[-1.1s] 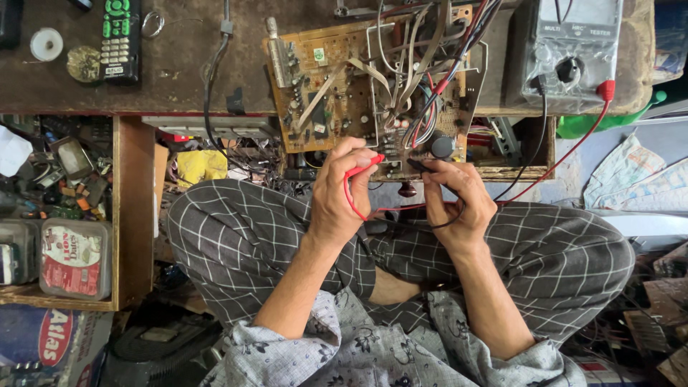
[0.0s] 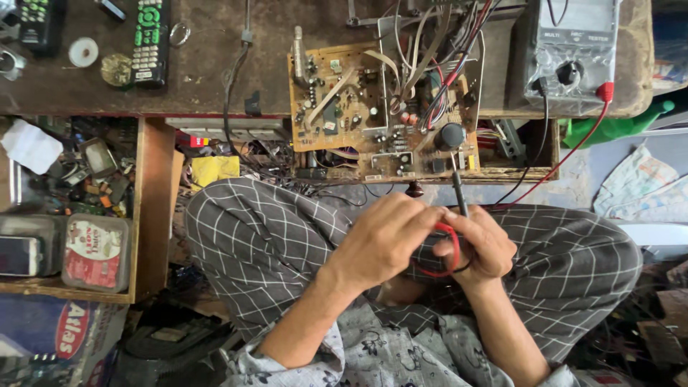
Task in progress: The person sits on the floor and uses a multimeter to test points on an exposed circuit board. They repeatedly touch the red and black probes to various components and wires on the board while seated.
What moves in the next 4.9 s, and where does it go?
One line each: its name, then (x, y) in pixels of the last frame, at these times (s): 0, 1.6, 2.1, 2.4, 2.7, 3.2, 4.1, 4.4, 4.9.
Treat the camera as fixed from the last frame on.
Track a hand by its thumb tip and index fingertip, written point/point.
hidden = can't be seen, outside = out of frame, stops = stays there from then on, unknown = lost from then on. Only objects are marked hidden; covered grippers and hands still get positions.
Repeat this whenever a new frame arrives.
red multimeter probe: (439, 226) (485, 205) (484, 205) (482, 205) (480, 218) (402, 260) (362, 139) (377, 159) (384, 160)
black multimeter probe: (459, 193) (519, 185) (518, 185) (517, 186) (510, 196) (419, 224) (451, 205) (429, 192) (418, 198)
right hand: (442, 232)/(455, 210) (499, 211)/(506, 207) (496, 211)/(503, 206) (497, 210)/(503, 206) (488, 225)/(494, 219) (397, 260)/(411, 249) (446, 211)/(458, 204) (424, 189)/(434, 179) (412, 201)/(418, 188)

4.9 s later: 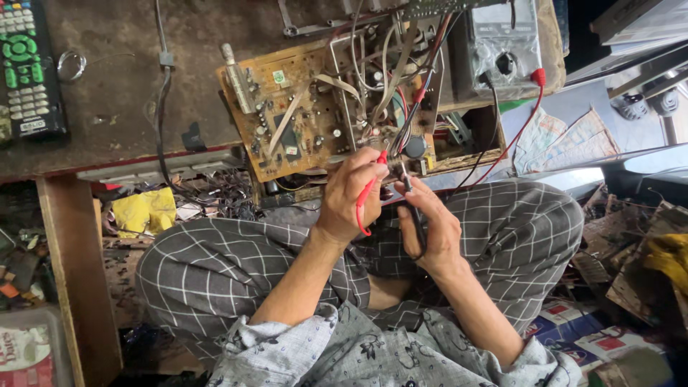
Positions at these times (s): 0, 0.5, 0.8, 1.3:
red multimeter probe: (375, 172) (347, 166) (359, 160) (399, 213)
black multimeter probe: (412, 201) (412, 202) (414, 199) (471, 214)
left hand: (383, 171)/(378, 163) (357, 166)/(348, 156) (371, 159)/(364, 147) (403, 213)/(405, 206)
right hand: (404, 204)/(411, 192) (405, 202)/(416, 191) (407, 195)/(413, 188) (440, 239)/(452, 216)

